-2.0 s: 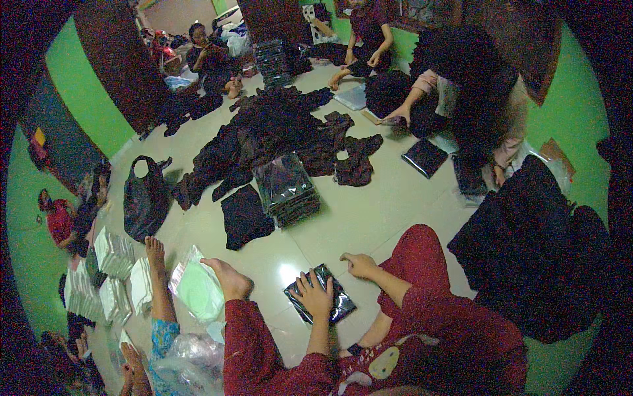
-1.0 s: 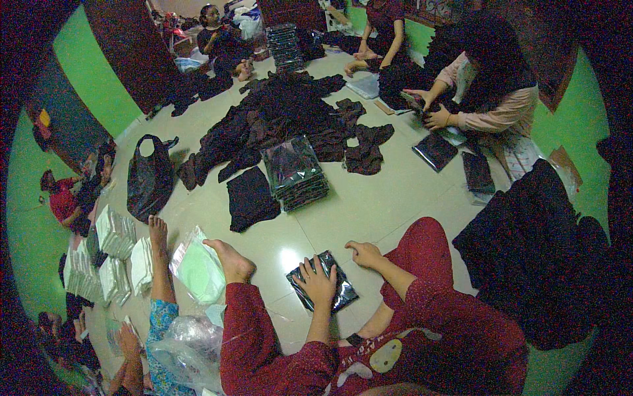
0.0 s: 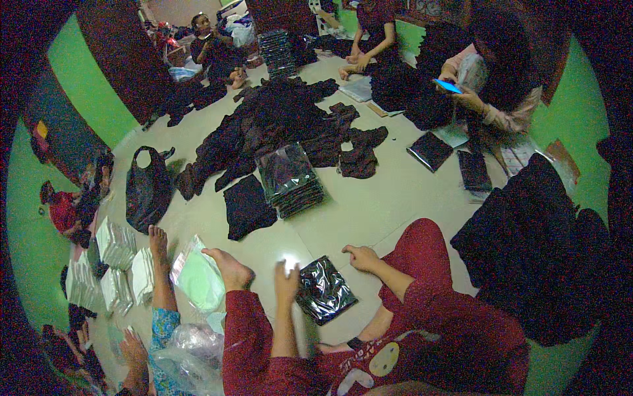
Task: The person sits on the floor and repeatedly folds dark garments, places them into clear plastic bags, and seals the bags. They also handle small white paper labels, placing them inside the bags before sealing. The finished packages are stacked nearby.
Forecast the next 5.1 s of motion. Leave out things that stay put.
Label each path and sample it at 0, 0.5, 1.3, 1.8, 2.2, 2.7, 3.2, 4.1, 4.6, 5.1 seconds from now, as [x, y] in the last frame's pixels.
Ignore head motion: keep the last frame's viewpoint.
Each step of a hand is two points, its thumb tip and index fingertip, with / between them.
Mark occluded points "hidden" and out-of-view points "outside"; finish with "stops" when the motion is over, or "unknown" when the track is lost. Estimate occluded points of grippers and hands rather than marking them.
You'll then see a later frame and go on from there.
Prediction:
left hand: [296, 265]/[284, 261] [235, 329]/[224, 325] [230, 324]/[222, 331] [235, 324]/[223, 329] [236, 323]/[222, 328] [235, 323]/[223, 329] [236, 323]/[223, 329] [234, 324]/[224, 332] [233, 324]/[225, 333] [229, 321]/[225, 326]

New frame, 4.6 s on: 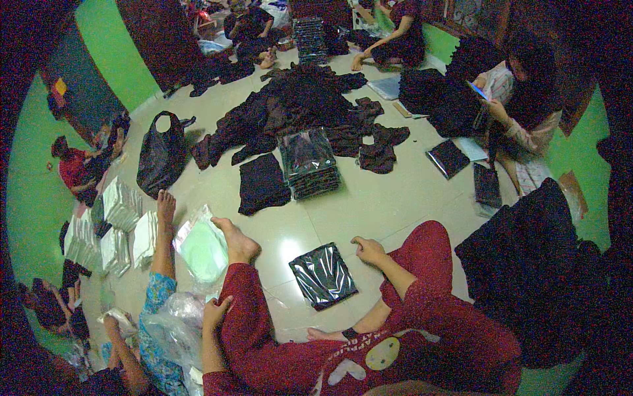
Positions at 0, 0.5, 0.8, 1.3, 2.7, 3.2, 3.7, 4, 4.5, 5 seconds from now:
left hand: [230, 298]/[220, 307] [226, 295]/[220, 300] [226, 297]/[221, 301] [226, 297]/[221, 300] [343, 268]/[322, 253] [341, 266]/[320, 250] [346, 275]/[326, 260] [349, 277]/[327, 261] [345, 273]/[325, 258] [343, 271]/[323, 257]
right hand: [358, 250]/[353, 241] [358, 250]/[353, 241] [358, 250]/[353, 241] [358, 251]/[352, 242] [354, 252]/[346, 241] [354, 249]/[347, 240] [353, 249]/[349, 240] [354, 250]/[349, 240] [356, 250]/[349, 242] [384, 259]/[376, 243]

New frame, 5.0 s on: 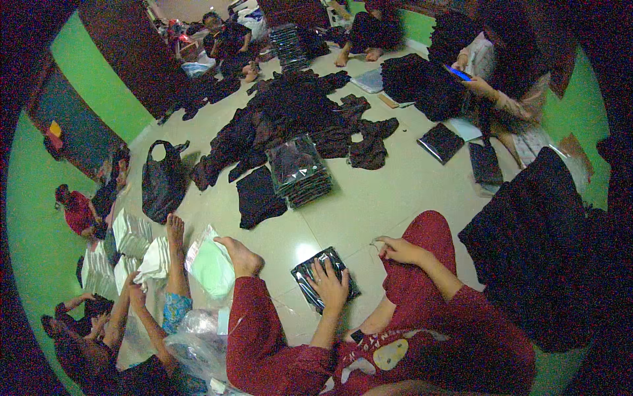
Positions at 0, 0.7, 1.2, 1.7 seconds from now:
left hand: [346, 271]/[325, 260] [346, 271]/[328, 259] [328, 220]/[313, 209] [336, 128]/[331, 136]
right hand: [385, 254]/[375, 239] [426, 230]/[421, 221] [417, 225]/[414, 219] [414, 231]/[409, 224]

